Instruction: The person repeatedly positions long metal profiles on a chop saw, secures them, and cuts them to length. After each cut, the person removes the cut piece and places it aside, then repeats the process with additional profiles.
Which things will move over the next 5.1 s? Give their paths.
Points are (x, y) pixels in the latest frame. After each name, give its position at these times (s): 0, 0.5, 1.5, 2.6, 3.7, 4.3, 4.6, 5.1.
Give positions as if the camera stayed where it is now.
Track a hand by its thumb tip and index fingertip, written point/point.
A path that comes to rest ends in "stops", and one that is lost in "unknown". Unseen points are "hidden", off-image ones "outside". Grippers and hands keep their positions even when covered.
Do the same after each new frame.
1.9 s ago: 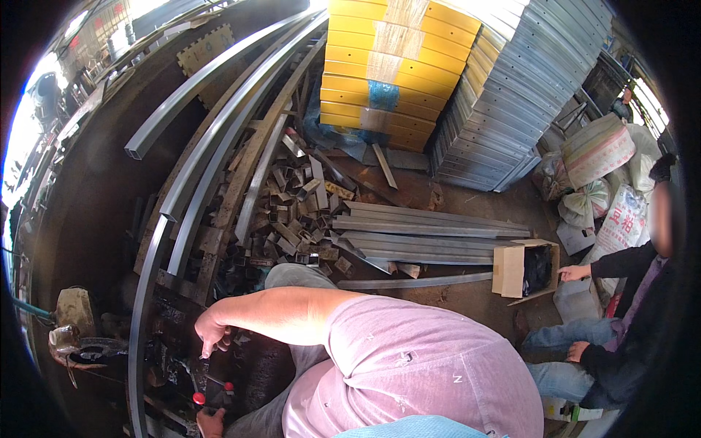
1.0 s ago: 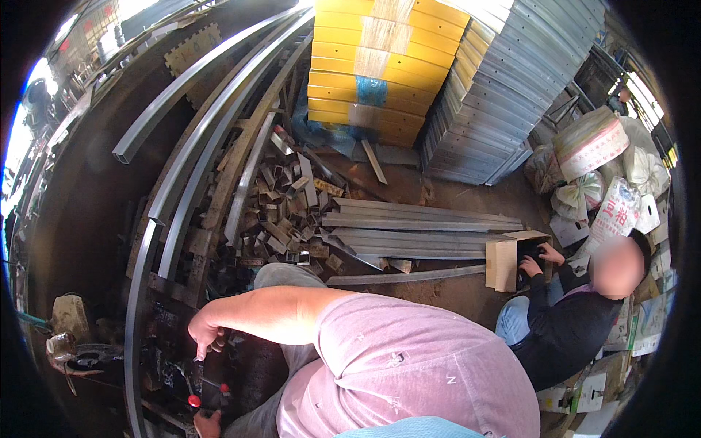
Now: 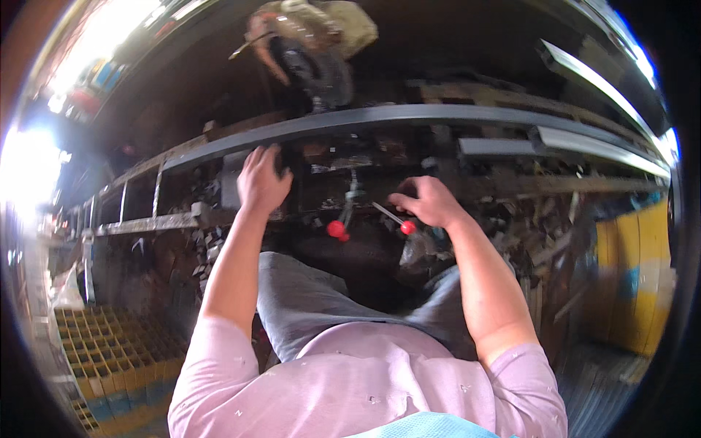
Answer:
long square metal tube: (422, 113) (383, 114) (399, 118) (368, 126) (350, 128) (334, 130) (332, 129) (325, 133)
vise handle with red knobs: (356, 208) (356, 208) (359, 205) (342, 201) stops
left hand: (285, 170)/(275, 149) (275, 138)/(279, 116) (337, 245)/(332, 240) (283, 145)/(282, 130) (273, 147)/(274, 133) (263, 152)/(262, 138) (271, 147)/(271, 134) (245, 154)/(243, 143)
right hand: (392, 200)/(400, 199) (388, 180)/(401, 187) (340, 232)/(363, 232) (382, 193)/(391, 193) (385, 208)/(393, 206) (392, 220)/(397, 216) (387, 217)/(391, 213) (394, 229)/(400, 222)

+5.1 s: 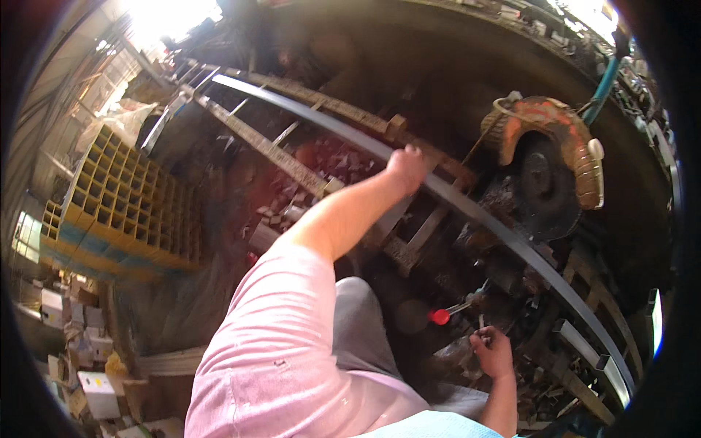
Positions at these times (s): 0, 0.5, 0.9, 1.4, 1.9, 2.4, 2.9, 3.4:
long square metal tube: (471, 209) (468, 209) (461, 202) (475, 215) (494, 220) stops
left hand: (404, 174)/(408, 162) (402, 171)/(409, 160) (388, 159)/(393, 149) (380, 156)/(384, 147) (463, 332)/(473, 316) (439, 336)/(464, 322) (464, 321)/(462, 310) (472, 339)/(477, 335)
right hand: (470, 339)/(475, 336) (469, 334)/(476, 331) (468, 334)/(474, 330) (464, 334)/(471, 336) (434, 349)/(442, 338) (434, 346)/(444, 339) (412, 333)/(421, 326) (441, 328)/(441, 327)

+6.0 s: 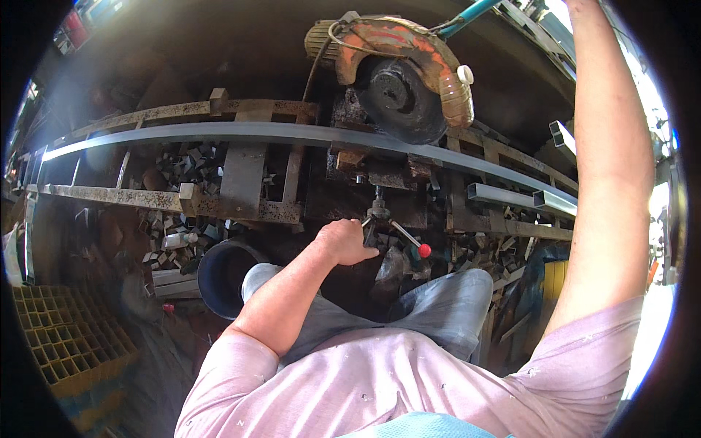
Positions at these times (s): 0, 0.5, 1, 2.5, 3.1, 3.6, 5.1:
orange chop saw head with teal lever: hidden (407, 73) (409, 76) (435, 95) (418, 87) (421, 92) (409, 87)
left hand: (376, 253)/(349, 233) (374, 251)/(349, 237) (372, 249)/(346, 233) (366, 247)/(343, 231) stops

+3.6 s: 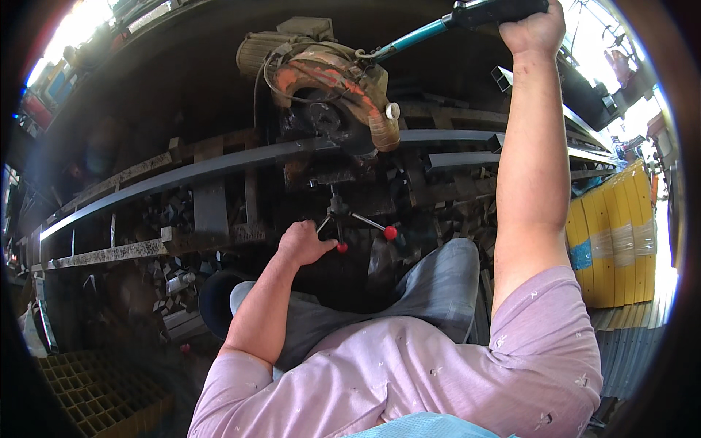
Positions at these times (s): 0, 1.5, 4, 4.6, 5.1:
orange chop saw head with teal lever: (331, 88) (330, 85) hidden (297, 55) (297, 55)
left hand: (335, 244)/(310, 235) (336, 244)/(314, 237) (341, 243)/(341, 236) (335, 243)/(329, 242) (392, 261)/(388, 264)
right hand: outside (554, 14)/outside unknown

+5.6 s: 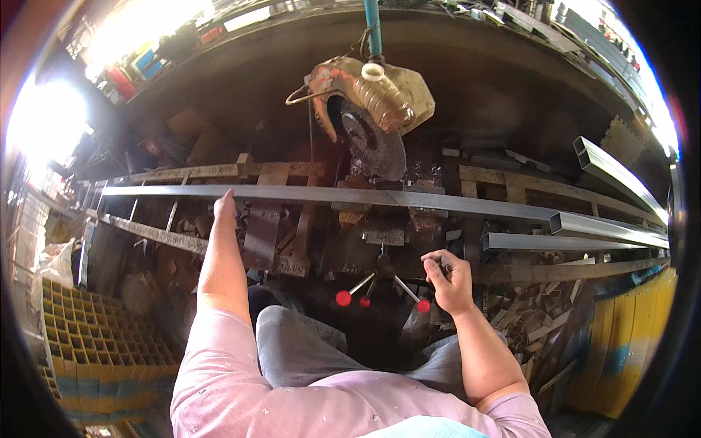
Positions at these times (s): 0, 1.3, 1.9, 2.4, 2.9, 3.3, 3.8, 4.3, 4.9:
shorter square metal tube section: (246, 192) (184, 245) (182, 262) (201, 242) (309, 204) (359, 188) (379, 188) (394, 175) (393, 226)
left hand: (229, 188)/(232, 197) (168, 219)/(179, 216) (180, 224)/(187, 222) (214, 202)/(234, 194) (322, 203)/(351, 190) (421, 286)/(435, 248) (478, 331)/(488, 298) (523, 369)/(537, 327) (462, 282)/(470, 264)
right hand: (425, 260)/(423, 264) (371, 301)/(380, 275) (474, 341)/(494, 319) (551, 400)/(575, 389) (554, 423)/(573, 414) (572, 414)/(589, 401) (577, 409)/(592, 398) (574, 435)/(586, 424) outside

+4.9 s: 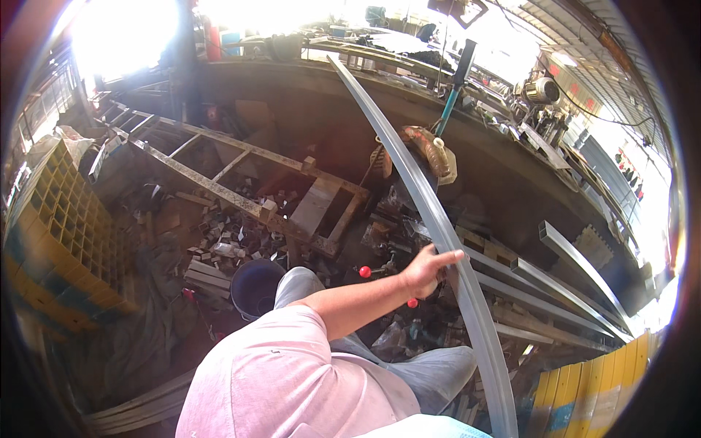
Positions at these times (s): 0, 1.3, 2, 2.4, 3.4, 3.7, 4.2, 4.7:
long square metal tube: (509, 274) (509, 274) (509, 274) (509, 274) (524, 262) (529, 263) (516, 264) (499, 254)
shorter square metal tube section: (433, 214) (294, 133) (328, 76) (345, 71) hidden hidden hidden hidden
left hand: (460, 253)/(463, 254) (268, 221)/(269, 217) (331, 97)/(314, 71) (338, 244)/(339, 220) (299, 283)/(296, 272) (305, 284)/(299, 271) (411, 232)/(426, 218) (327, 190)/(342, 175)
right hand: outside (356, 307)/(372, 290) (396, 321)/(408, 313) (432, 279)/(433, 286) (446, 239)/(441, 244) (449, 241)/(441, 245) (430, 230)/(424, 230) (465, 240)/(459, 230)

